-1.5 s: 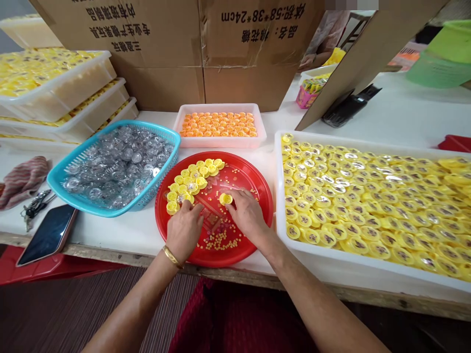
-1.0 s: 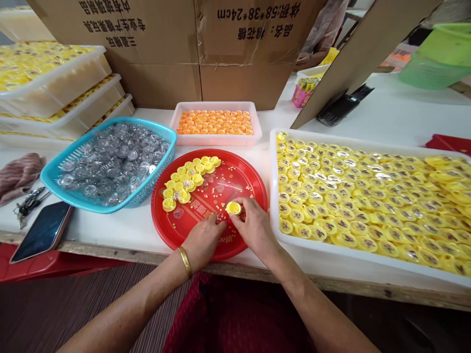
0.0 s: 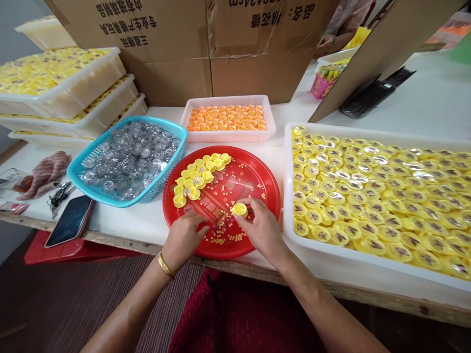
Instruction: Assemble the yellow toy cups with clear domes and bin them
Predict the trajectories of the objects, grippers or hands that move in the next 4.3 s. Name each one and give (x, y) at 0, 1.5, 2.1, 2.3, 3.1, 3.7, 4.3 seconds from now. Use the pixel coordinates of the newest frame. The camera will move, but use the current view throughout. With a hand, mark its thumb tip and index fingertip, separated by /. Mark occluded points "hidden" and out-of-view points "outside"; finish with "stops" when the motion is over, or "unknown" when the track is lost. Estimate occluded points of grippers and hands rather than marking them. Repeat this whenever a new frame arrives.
yellow toy cup: (239, 209) (228, 212) (229, 212) (230, 209) (229, 211) (229, 214) (236, 218)
clear plastic dome: hidden hidden (215, 211) (219, 208) (229, 210) (229, 212) (236, 216)
left hand: (205, 224)/(207, 225) (191, 213)/(194, 206) (214, 209)/(211, 209) (217, 206)/(216, 205) (228, 205)/(226, 206) (231, 206)/(228, 206) (239, 214)/(236, 212)
right hand: (236, 212)/(238, 203) (230, 210)/(228, 208) (231, 208)/(228, 205) (234, 208)/(227, 203) (236, 204)/(226, 206) (229, 205)/(225, 207) (236, 215)/(231, 207)

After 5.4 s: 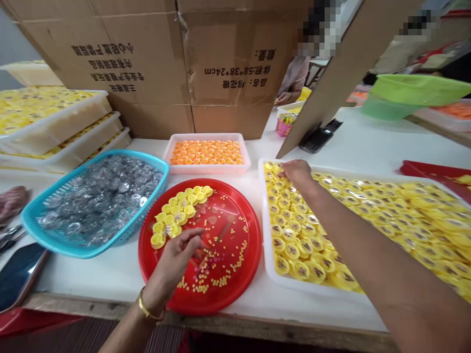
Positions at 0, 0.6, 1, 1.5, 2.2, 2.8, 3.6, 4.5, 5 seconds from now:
yellow toy cup: (208, 191) (208, 191) (209, 193) (221, 242) (211, 255) (211, 261) (216, 252) (214, 250) (218, 248)
bunch of clear plastic domes: hidden hidden hidden hidden (133, 205) (190, 255) hidden hidden hidden
left hand: (202, 235)/(203, 231) (201, 198)/(201, 197) (201, 200)/(201, 202) (150, 189)/(147, 182) (147, 201)/(148, 204) (187, 259)/(190, 251) (200, 245)/(199, 249) (205, 250)/(200, 249) (203, 244)/(190, 222)
right hand: (279, 162)/(280, 165) (221, 192)/(218, 188) (214, 192)/(217, 193) (231, 244)/(232, 247) (222, 258)/(222, 261) (220, 263)/(221, 267) (221, 254)/(226, 252) (217, 250)/(225, 248) (222, 248)/(225, 242)

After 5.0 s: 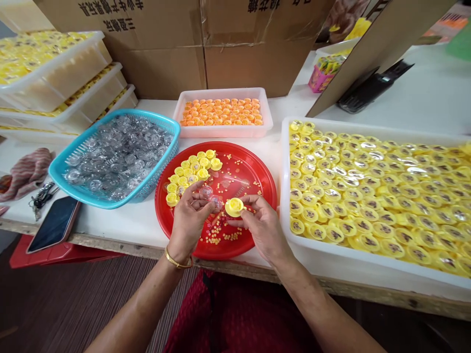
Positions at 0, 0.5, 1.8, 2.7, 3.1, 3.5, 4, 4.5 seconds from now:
yellow toy cup: (234, 207) (240, 211) (224, 219) (221, 221) (221, 221) (223, 220) (227, 215) (231, 208)
clear plastic dome: (215, 203) (223, 207) (213, 210) (202, 195) (221, 209) (203, 209) (212, 208) (227, 206)
left hand: (218, 202)/(205, 182) (223, 202)/(215, 185) (209, 204)/(203, 198) (204, 196)/(199, 194) (215, 207)/(216, 203) (209, 208)/(202, 210) (212, 203)/(207, 204) (221, 201)/(221, 200)
right hand: (238, 207)/(241, 202) (246, 209)/(244, 203) (233, 216)/(226, 215) (234, 197)/(236, 205) (224, 206)/(228, 200) (227, 232)/(222, 210) (226, 219)/(226, 212) (229, 216)/(227, 204)

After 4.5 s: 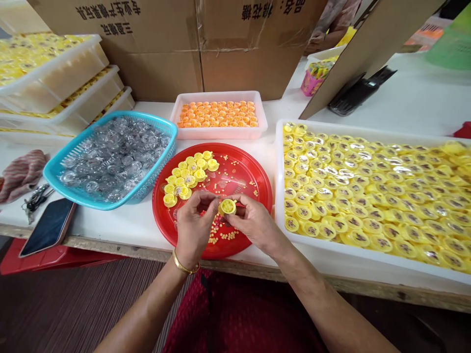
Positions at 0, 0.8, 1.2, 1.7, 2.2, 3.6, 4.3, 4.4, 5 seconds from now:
yellow toy cup: (227, 207) (226, 208) (228, 203) (228, 203) (229, 203) (225, 207) (227, 205) (230, 204) (249, 211)
clear plastic dome: (223, 205) (225, 207) (215, 205) (209, 199) (214, 205) (224, 206) (227, 204) (230, 202) (248, 209)
left hand: (217, 200)/(217, 199) (228, 216)/(219, 198) (216, 207)/(206, 193) (208, 201)/(202, 192) (215, 206)/(207, 187) (226, 206)/(223, 198) (229, 207)/(221, 201) (231, 208)/(225, 203) (252, 205)/(244, 208)
right hand: (225, 215)/(223, 203) (227, 216)/(221, 202) (226, 211)/(224, 199) (225, 211)/(224, 199) (227, 210)/(226, 198) (224, 213)/(219, 203) (226, 207)/(220, 201) (230, 206)/(223, 194) (248, 202)/(238, 196)

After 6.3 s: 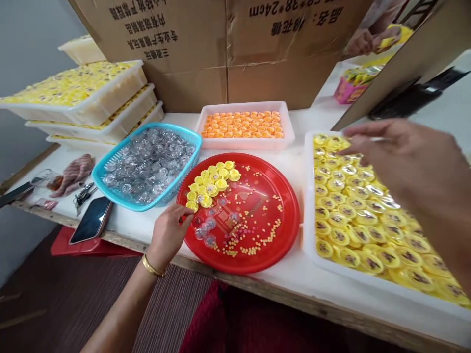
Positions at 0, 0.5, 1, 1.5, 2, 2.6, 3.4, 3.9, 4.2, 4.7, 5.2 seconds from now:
yellow toy cup: (222, 184) (222, 184) (228, 192) (242, 219) (254, 218) (259, 220) (255, 218) (250, 221) stops
clear plastic dome: hidden hidden hidden hidden hidden (232, 219) (243, 219) (240, 217) (239, 216) (242, 218) (249, 221)
left hand: (194, 213)/(197, 215) (213, 224)/(213, 228) (213, 225)/(214, 230) (245, 219)/(246, 218) (249, 223)/(252, 218) (229, 217)/(229, 219) (241, 210)/(241, 212) (242, 211)/(240, 212) (240, 211)/(240, 211) (241, 210)/(243, 213) (244, 212)/(248, 215)
right hand: (347, 142)/(339, 146) (236, 195)/(234, 189) (236, 193)/(235, 192) (253, 226)/(246, 223) (265, 226)/(260, 228) (264, 221)/(271, 223) (260, 221)/(258, 211) (256, 220)/(251, 214) stops

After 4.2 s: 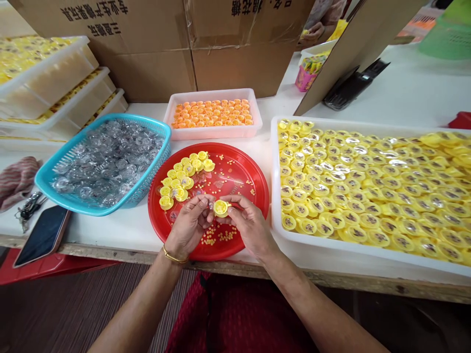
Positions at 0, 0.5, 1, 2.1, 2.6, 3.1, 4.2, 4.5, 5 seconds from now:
yellow toy cup: (220, 208) (222, 208) (222, 209) (234, 212) (336, 128) hidden hidden hidden hidden
yellow toy cup: (208, 166) (208, 166) (208, 166) (208, 166) (208, 166) (208, 166) (211, 177) (221, 209) (233, 210)
clear plastic dome: (211, 204) (214, 206) (221, 208) (232, 211) (333, 129) hidden hidden hidden hidden
left hand: (211, 199)/(212, 200) (211, 198)/(215, 201) (216, 199)/(221, 203) (226, 205)/(229, 206) (218, 205)/(218, 206) (193, 203)/(196, 202) (197, 227)/(198, 229) (216, 212)/(217, 208) (213, 212)/(218, 212)
right hand: (226, 205)/(222, 201) (228, 207)/(222, 202) (228, 208)/(222, 201) (234, 211)/(235, 198) (336, 115)/(337, 118) unknown

